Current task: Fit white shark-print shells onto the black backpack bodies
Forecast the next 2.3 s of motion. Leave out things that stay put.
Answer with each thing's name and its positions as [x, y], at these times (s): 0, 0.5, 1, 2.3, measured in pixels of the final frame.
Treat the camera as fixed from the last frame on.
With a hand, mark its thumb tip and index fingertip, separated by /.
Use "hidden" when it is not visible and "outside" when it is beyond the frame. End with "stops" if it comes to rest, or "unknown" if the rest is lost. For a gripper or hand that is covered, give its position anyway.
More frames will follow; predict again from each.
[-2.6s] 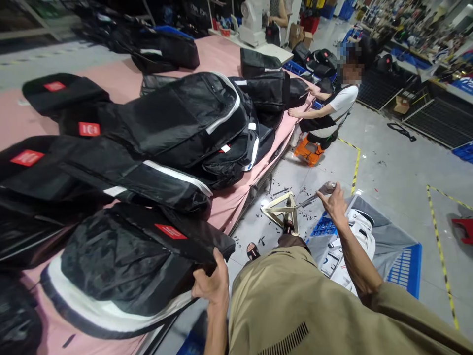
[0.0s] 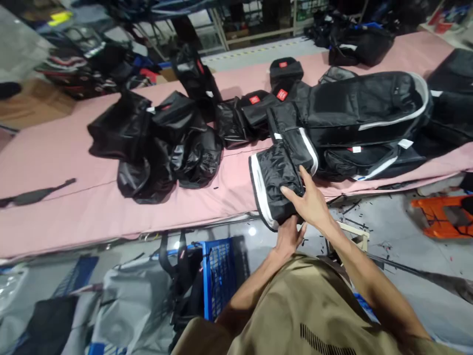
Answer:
reversible bag shell, black lining with white and blue printed exterior: [276, 185] [280, 181] [281, 192] [364, 242]
left hand: [305, 226]/[302, 226] [277, 216]/[259, 208] [255, 215]/[258, 221] [331, 253]/[338, 255]
right hand: [287, 189]/[300, 167] [283, 169]/[295, 153] [306, 178]/[309, 168] [419, 272]/[409, 270]

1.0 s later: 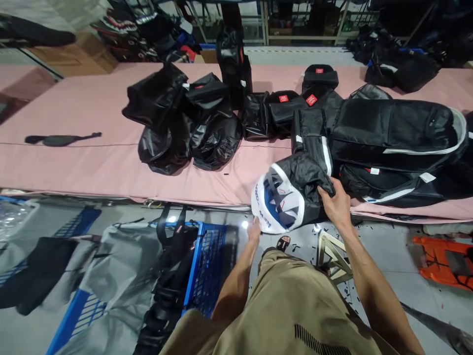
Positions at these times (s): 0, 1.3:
reversible bag shell, black lining with white and blue printed exterior: [292, 192] [364, 263]
left hand: [261, 208]/[262, 215] [327, 264]/[334, 269]
right hand: [322, 186]/[327, 176] [418, 307]/[407, 302]

